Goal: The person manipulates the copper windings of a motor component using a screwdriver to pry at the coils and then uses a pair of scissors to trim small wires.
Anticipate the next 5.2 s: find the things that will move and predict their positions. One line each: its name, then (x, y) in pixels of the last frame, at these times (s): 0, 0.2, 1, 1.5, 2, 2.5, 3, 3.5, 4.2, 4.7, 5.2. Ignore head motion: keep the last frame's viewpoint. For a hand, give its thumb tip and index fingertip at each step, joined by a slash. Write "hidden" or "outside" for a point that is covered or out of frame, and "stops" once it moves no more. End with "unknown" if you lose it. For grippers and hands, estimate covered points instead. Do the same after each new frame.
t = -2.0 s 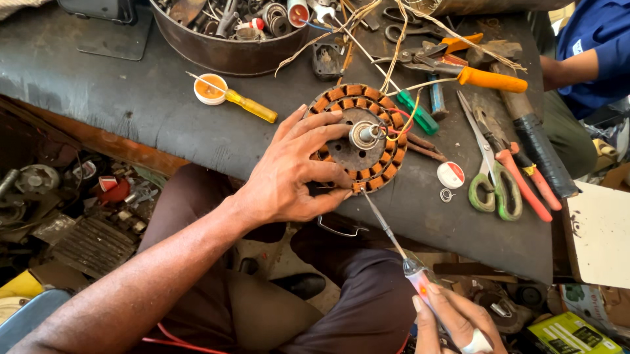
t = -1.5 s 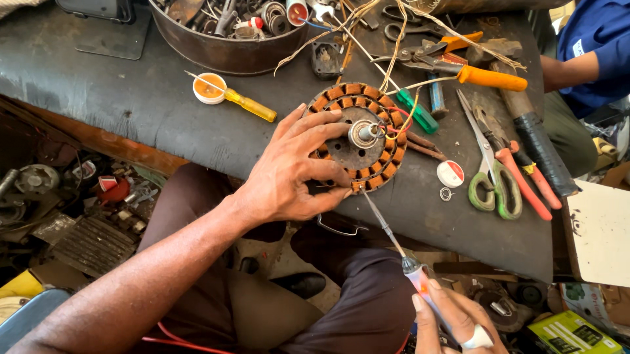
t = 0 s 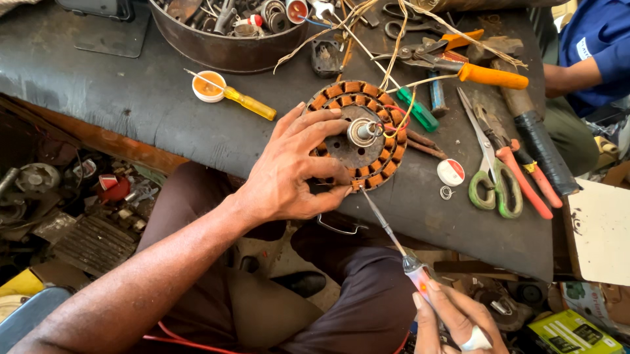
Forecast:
soldering iron with translucent handle: (414, 271) (412, 270) (415, 272) (413, 271) (413, 272) (414, 271) (414, 272) (413, 272) (417, 273) (415, 273) (427, 278)
right hand: (420, 299)/(432, 284) (417, 297)/(428, 282) (420, 300)/(434, 285) (419, 302)/(430, 286) (420, 301)/(431, 286) (421, 301)/(432, 285) (422, 302)/(433, 287) (420, 301)/(431, 286) (421, 300)/(430, 286) (420, 303)/(429, 289) (429, 305)/(443, 292)

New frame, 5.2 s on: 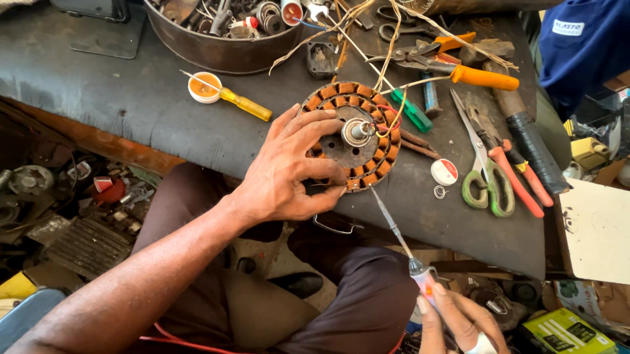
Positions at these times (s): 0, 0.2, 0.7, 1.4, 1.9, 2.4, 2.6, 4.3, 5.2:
soldering iron with translucent handle: (421, 275) (425, 276) (429, 282) (497, 262) (497, 188) (472, 169) (471, 169) (468, 180) (468, 180)
green-handled scissors: (481, 157) (481, 157) (481, 157) (481, 157) (481, 157) (481, 157) (481, 157) hidden (336, 287)
left hand: (336, 194)/(336, 181) (337, 193)/(337, 180) (334, 186)/(336, 164) (335, 186)/(337, 166) (336, 186)/(341, 160) (338, 187)/(344, 161) (338, 187)/(344, 161) (334, 193)/(330, 163) (326, 182)/(331, 170)
right hand: (423, 302)/(437, 288) (424, 302)/(441, 290) (429, 302)/(445, 291) (476, 273)/(498, 262) (478, 200)/(494, 190) (456, 181)/(470, 172) (455, 184)/(472, 175) unknown

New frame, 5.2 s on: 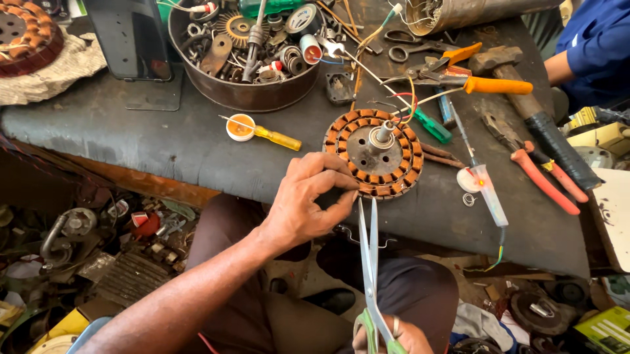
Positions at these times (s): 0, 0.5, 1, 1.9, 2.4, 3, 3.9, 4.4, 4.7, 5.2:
round motor stator with copper windings: (373, 153) (376, 154) (379, 155) (381, 155) (382, 158) (375, 159) (360, 171) stops
green-handled scissors: (371, 300) (371, 289) (372, 284) (381, 286) (380, 288) (554, 260) (510, 194) (536, 208) stops
small yellow screwdriver: (262, 133) (262, 133) (262, 133) (262, 133) (262, 133) (262, 133) (262, 133) (262, 133) (253, 140) (269, 152)
left hand: (350, 198)/(352, 186) (356, 198)/(356, 188) (357, 205)/(359, 188) (366, 205)/(365, 198) (363, 206)/(361, 198) (351, 202)/(352, 182) (349, 213)/(326, 176) (249, 174)/(196, 137) (249, 160)/(167, 111) (237, 162)/(176, 123)
right hand: (376, 347)/(361, 344) (363, 333)/(363, 331) (367, 326)/(364, 322) (378, 330)/(377, 330) (377, 323)/(380, 319) (527, 300)/(568, 302) (472, 211)/(497, 194) (437, 224)/(453, 211) (263, 159)/(255, 134) (266, 169)/(258, 155)

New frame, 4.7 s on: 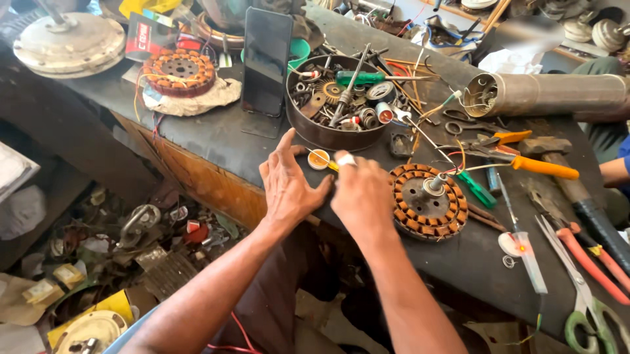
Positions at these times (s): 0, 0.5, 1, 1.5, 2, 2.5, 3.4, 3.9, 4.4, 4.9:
round motor stator with copper windings: (426, 202) (426, 202) (426, 202) (426, 202) (426, 202) (435, 190) stops
small yellow screwdriver: (333, 165) (346, 177) (339, 179) (347, 185) (488, 278) (453, 282) (444, 277) (441, 277) (439, 283) (443, 276)
left hand: (330, 179)/(288, 129) (322, 177)/(294, 137) (320, 179)/(295, 141) (321, 180)/(298, 144) (374, 211)/(371, 173) (412, 232)/(410, 214) stops
right hand: (343, 179)/(343, 158) (346, 186)/(343, 174) (339, 184)/(335, 177) (344, 185)/(342, 179) (478, 274)/(480, 258) (450, 272)/(461, 257) (444, 265)/(450, 252) (446, 264)/(447, 254) (450, 267)/(440, 263) (442, 262)/(446, 251)

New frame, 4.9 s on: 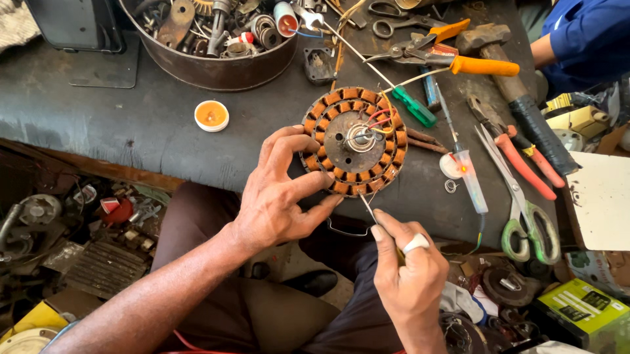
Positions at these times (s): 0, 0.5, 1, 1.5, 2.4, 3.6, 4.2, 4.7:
round motor stator with copper windings: (353, 142) (354, 142) (344, 145) (369, 134) (369, 134) (327, 129) (323, 130) (322, 129)
small yellow screwdriver: (382, 230) (380, 233) (418, 207) (432, 209) (424, 213) (416, 215) (413, 212) (410, 207)
left hand: (335, 201)/(330, 184) (335, 200)/(329, 183) (348, 204)/(336, 184) (392, 150)/(414, 144) (389, 152)/(404, 157) (376, 166)/(388, 171) (374, 168)/(388, 169) (372, 166)/(383, 169)
right hand: (377, 228)/(380, 213) (379, 230)/(382, 215) (414, 211)/(419, 193) (428, 213)/(435, 198) (420, 219)/(428, 202) (409, 220)/(415, 201) (415, 213)/(414, 198) (403, 213)/(409, 193)

